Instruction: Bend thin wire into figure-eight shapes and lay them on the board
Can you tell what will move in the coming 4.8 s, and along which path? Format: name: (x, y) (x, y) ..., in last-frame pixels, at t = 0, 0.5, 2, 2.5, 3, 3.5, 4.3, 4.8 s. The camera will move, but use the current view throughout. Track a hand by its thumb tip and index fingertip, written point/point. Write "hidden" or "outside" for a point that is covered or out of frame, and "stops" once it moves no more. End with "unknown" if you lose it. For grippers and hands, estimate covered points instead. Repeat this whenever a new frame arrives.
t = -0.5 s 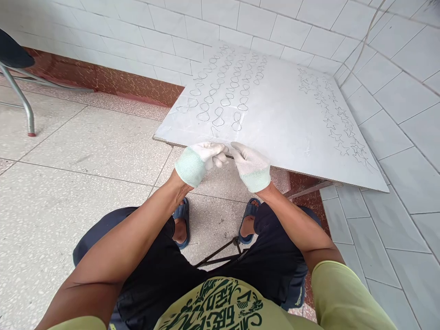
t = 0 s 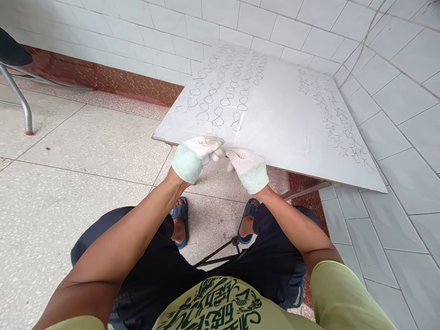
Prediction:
thin bent wire: (222, 142) (221, 146) (220, 140) (217, 138) (218, 140) (221, 146) (226, 152) (229, 155)
left hand: (227, 144)/(219, 148) (226, 147)/(222, 151) (226, 146)/(221, 152) (226, 147)/(222, 151) (222, 149)/(217, 155) (223, 154)/(221, 160) (230, 162)/(221, 167) (234, 171)/(223, 173)
right hand: (225, 149)/(225, 165) (224, 151)/(224, 168) (228, 150)/(215, 146) (229, 149)/(219, 148) (229, 154)/(223, 160) (234, 160)/(226, 164) (242, 164)/(228, 168) (245, 159)/(238, 156)

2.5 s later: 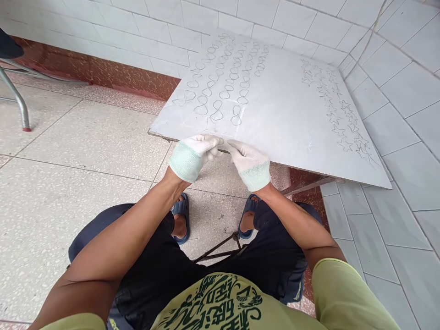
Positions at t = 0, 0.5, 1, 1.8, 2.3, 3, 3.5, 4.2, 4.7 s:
thin bent wire: (215, 133) (216, 135) (220, 142) (225, 147) (228, 150) (224, 146) (225, 148) (222, 143) (224, 141)
left hand: (225, 142)/(221, 147) (220, 144)/(216, 151) (222, 149)/(220, 155) (229, 158)/(220, 164) (234, 168)/(222, 169) (228, 161)/(217, 166) (228, 162)/(215, 167) (227, 157)/(220, 160) (234, 152)/(232, 157)
right hand: (228, 144)/(218, 143) (228, 150)/(222, 156) (234, 156)/(225, 160) (241, 160)/(228, 164) (245, 155)/(237, 151) (235, 153)/(235, 157) (233, 155)/(234, 159) (235, 151)/(229, 142) (232, 146)/(235, 159)

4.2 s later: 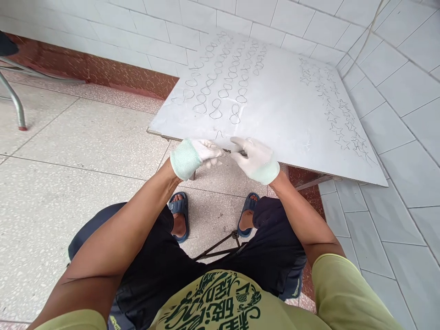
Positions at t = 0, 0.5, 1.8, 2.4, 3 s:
left hand: (226, 155)/(219, 159) (233, 150)/(231, 155) (228, 150)/(228, 153) (231, 154)/(225, 157) (235, 165)/(222, 170)
right hand: (234, 150)/(227, 140) (231, 145)/(233, 158) (234, 140)/(230, 139) (231, 142)/(229, 144) (234, 147)/(227, 148)

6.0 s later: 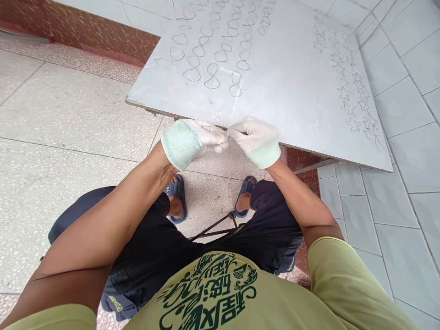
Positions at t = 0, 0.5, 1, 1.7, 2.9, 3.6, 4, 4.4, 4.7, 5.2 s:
left hand: (234, 141)/(225, 142) (234, 145)/(223, 145) (235, 139)/(230, 137) (239, 132)/(229, 144) (238, 135)/(220, 147) (234, 136)/(222, 141) (237, 133)/(226, 137) (230, 135)/(225, 140) (229, 140)/(225, 140) (227, 137)/(223, 141)

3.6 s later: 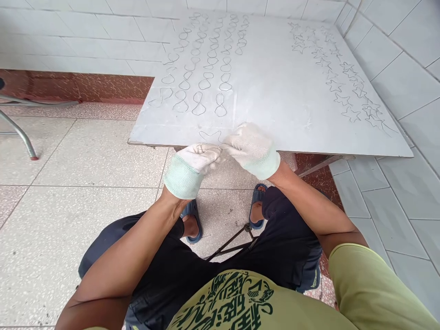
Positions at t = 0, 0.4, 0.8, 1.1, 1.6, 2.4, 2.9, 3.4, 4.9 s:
thin bent wire: (212, 141) (211, 142) (212, 142) (213, 144) (210, 142) (213, 149) (215, 151) (209, 138) (205, 149)
left hand: (224, 155)/(214, 162) (225, 152)/(217, 158) (221, 155)/(218, 159) (221, 159)/(219, 160) (219, 157)/(216, 160) (227, 158)/(216, 165) (225, 153)/(218, 159) (214, 150)/(213, 156) (214, 168)/(206, 174)
right hand: (215, 145)/(224, 154) (218, 144)/(229, 159) (224, 140)/(228, 151) (220, 145)/(224, 155) (220, 140)/(220, 149) (224, 152)/(226, 162) (225, 145)/(229, 156) unknown

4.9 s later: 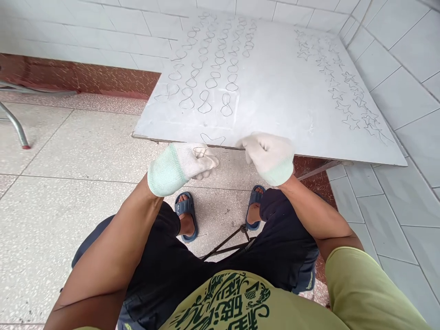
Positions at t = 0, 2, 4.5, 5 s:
thin bent wire: (210, 146) (221, 138) (222, 151) (222, 146)
right hand: (232, 138)/(227, 151) (224, 145)/(229, 156) (226, 140)/(232, 151) (226, 135)/(232, 147)

